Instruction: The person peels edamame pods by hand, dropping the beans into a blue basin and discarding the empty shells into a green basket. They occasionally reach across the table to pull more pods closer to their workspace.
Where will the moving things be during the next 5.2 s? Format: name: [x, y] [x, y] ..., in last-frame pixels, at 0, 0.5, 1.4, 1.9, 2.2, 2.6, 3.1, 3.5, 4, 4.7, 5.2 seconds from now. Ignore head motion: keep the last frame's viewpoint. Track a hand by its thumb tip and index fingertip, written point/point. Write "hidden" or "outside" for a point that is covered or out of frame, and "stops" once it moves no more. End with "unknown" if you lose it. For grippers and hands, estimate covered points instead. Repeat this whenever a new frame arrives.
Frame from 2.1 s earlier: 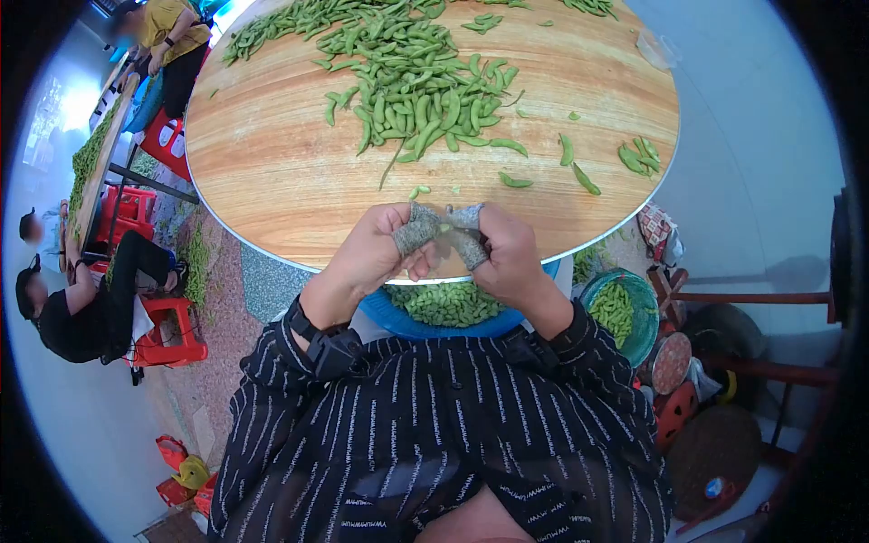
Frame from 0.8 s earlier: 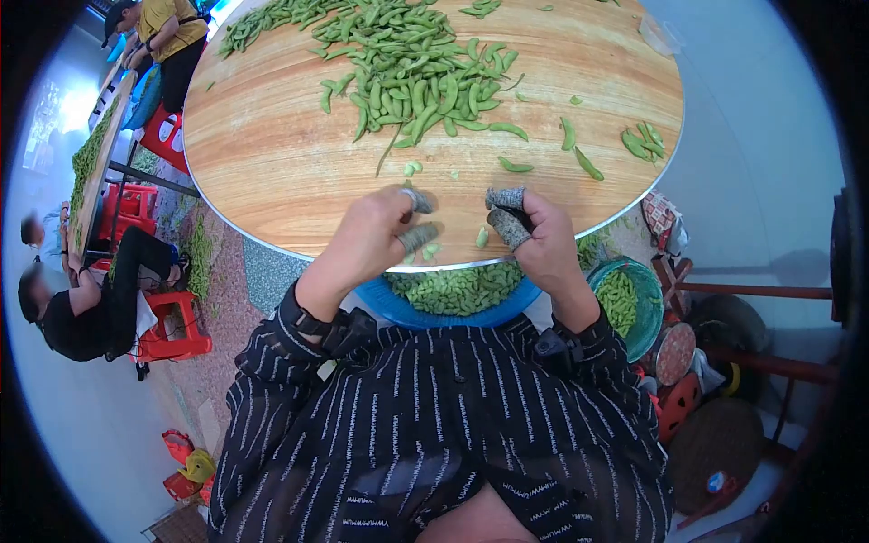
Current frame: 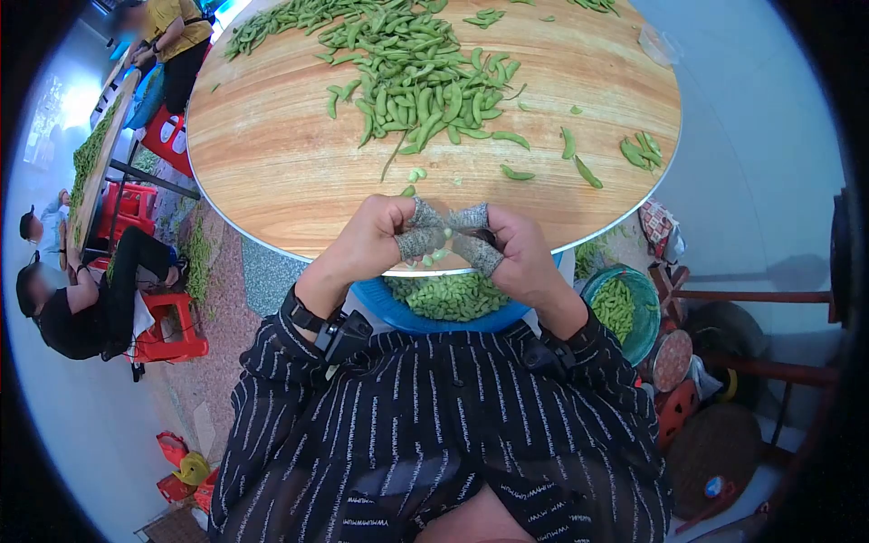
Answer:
small edamame pod: [407, 191] [407, 191] [407, 191] [407, 191] [407, 191] [406, 191] [430, 202] [452, 212] [452, 212] [457, 218] [447, 218]
left hand: [439, 241]/[435, 237] [440, 241]/[441, 237] [441, 224]/[439, 201] [436, 221]/[437, 207] [416, 241]/[426, 231] [396, 188]/[404, 181] [427, 203]/[419, 190] [433, 220]/[437, 199] [446, 235]/[441, 214] [450, 246]/[450, 220] [436, 231]/[444, 227]
right hand: [461, 246]/[452, 226] [460, 246]/[459, 235] [458, 221]/[457, 205] [454, 228]/[448, 212] [551, 188]/[553, 171] [558, 196]/[556, 179] [471, 227]/[465, 192] [465, 228]/[462, 217] [475, 224]/[469, 227] [460, 232]/[457, 228] [455, 235]/[451, 225]

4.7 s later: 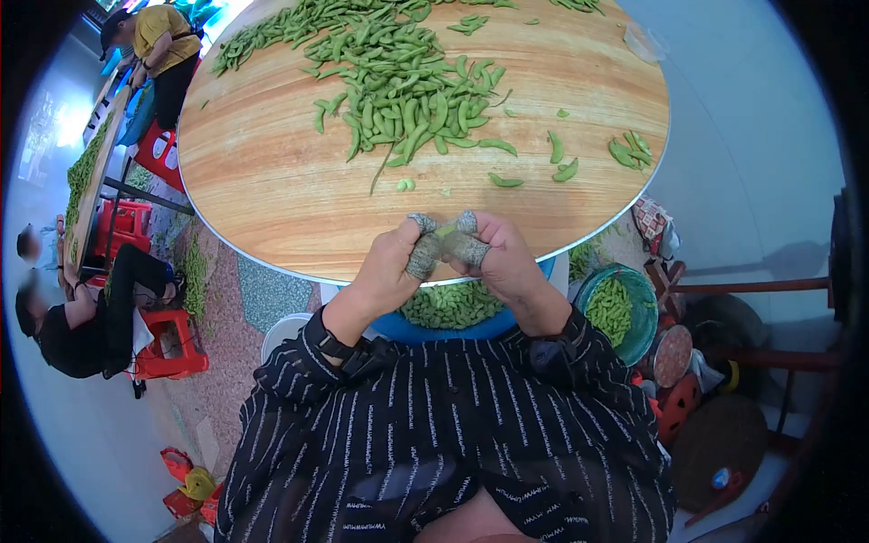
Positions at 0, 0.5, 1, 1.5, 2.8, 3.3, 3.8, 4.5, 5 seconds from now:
small edamame pod: [445, 229] [436, 230] [437, 228] [431, 239] hidden hidden [443, 220] [439, 224] [484, 201]
left hand: [440, 257]/[439, 232] [425, 243]/[433, 239] [435, 248]/[434, 247] [427, 233]/[434, 244] [420, 238]/[413, 235] [427, 241]/[423, 230] [439, 228]/[440, 208] [437, 235]/[434, 214] [415, 217]/[410, 199]
right hand: [449, 243]/[446, 240] [444, 246]/[439, 237] [446, 240]/[436, 228] [441, 240]/[442, 245] [437, 254]/[431, 249] [441, 234]/[434, 230] [452, 236]/[450, 231] [454, 240]/[454, 227] [491, 205]/[488, 191]

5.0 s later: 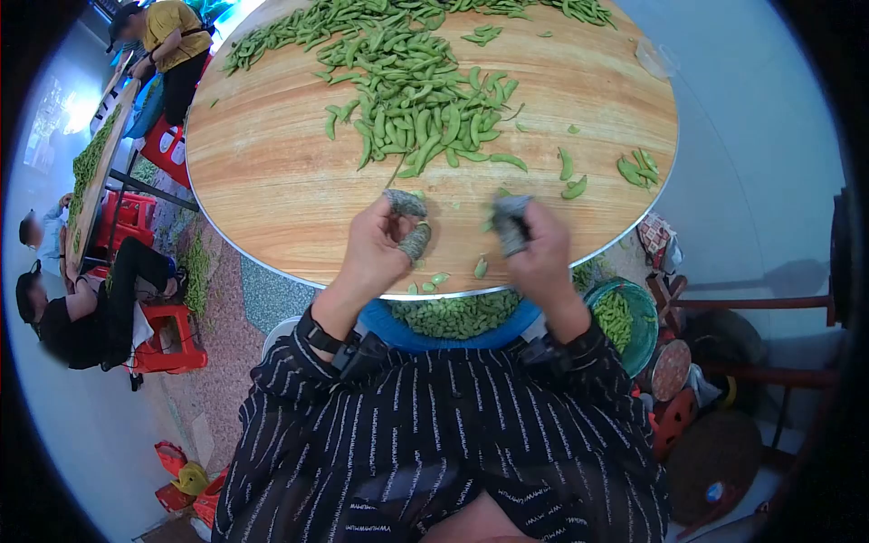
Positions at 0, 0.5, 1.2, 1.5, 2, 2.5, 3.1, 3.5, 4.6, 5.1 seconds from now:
small edamame pod: [494, 217] [559, 209] stops
short edamame pod: [513, 197] [513, 197] [519, 222] [486, 225] [483, 232] [478, 235] [470, 238] [465, 228] [470, 230] [469, 245]
left hand: [426, 231]/[421, 213] [436, 218]/[436, 202] [511, 227]/[506, 216] [469, 247]/[474, 230] [461, 254]/[462, 230] [467, 252]/[462, 237] [457, 247]/[456, 238] [451, 239]/[449, 232] [455, 231]/[457, 220] [463, 243]/[463, 227]
right hand: [501, 222]/[499, 208] [589, 228]/[587, 204] [533, 234]/[525, 223] [496, 240]/[494, 222] [494, 241]/[488, 246] [485, 249]/[482, 245] [478, 246]/[473, 242] [476, 243]/[476, 232] [480, 247]/[472, 221] [477, 247]/[471, 241]

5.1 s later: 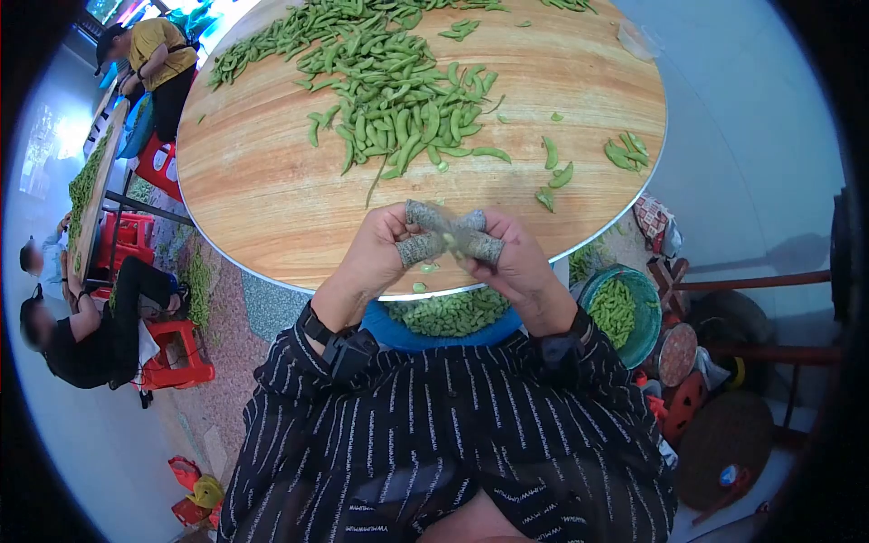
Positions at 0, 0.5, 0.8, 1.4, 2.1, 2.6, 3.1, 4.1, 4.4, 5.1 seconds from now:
short edamame pod: [451, 242] [453, 212] [572, 172] [601, 180] stops
long curved edamame pod: [492, 152] [492, 152] [492, 152] [499, 153] [478, 214] [470, 217] [453, 225] [446, 216] [431, 221] [447, 234]
left hand: [445, 240]/[444, 223] [437, 229]/[436, 213] [442, 181]/[443, 167] [486, 155]/[484, 142] [459, 231]/[458, 240] [456, 249]/[446, 229] [417, 201]/[451, 228] [437, 240]/[442, 229] [433, 243]/[436, 220] [417, 263]/[419, 242]
right hand: [460, 243]/[454, 237] [459, 229]/[449, 215] [588, 189]/[583, 165] [542, 201]/[537, 181] [486, 238]/[481, 233] [479, 236]/[473, 222] [463, 236]/[455, 225] [453, 236]/[453, 232] [456, 237]/[450, 229] [454, 240]/[454, 242]

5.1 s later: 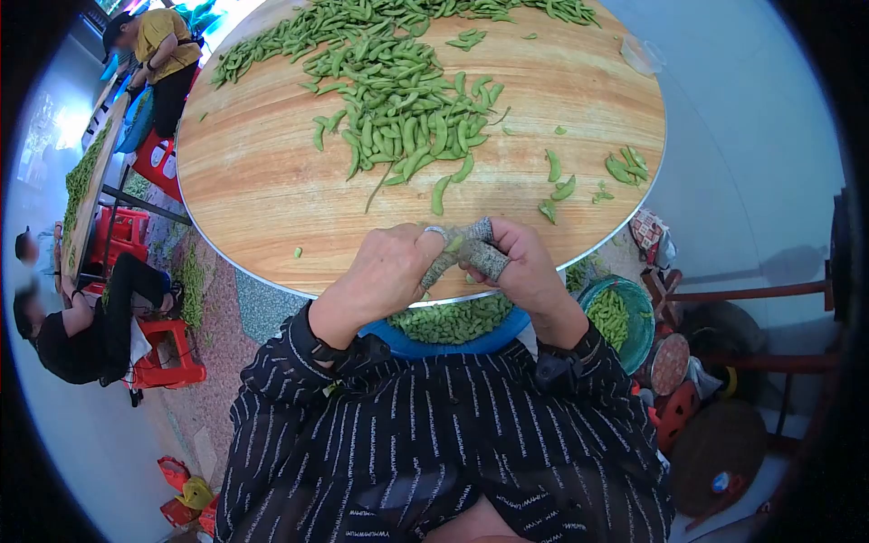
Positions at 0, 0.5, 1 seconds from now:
left hand: [423, 272]/[427, 251] [448, 244]/[441, 214] [438, 243]/[442, 237]

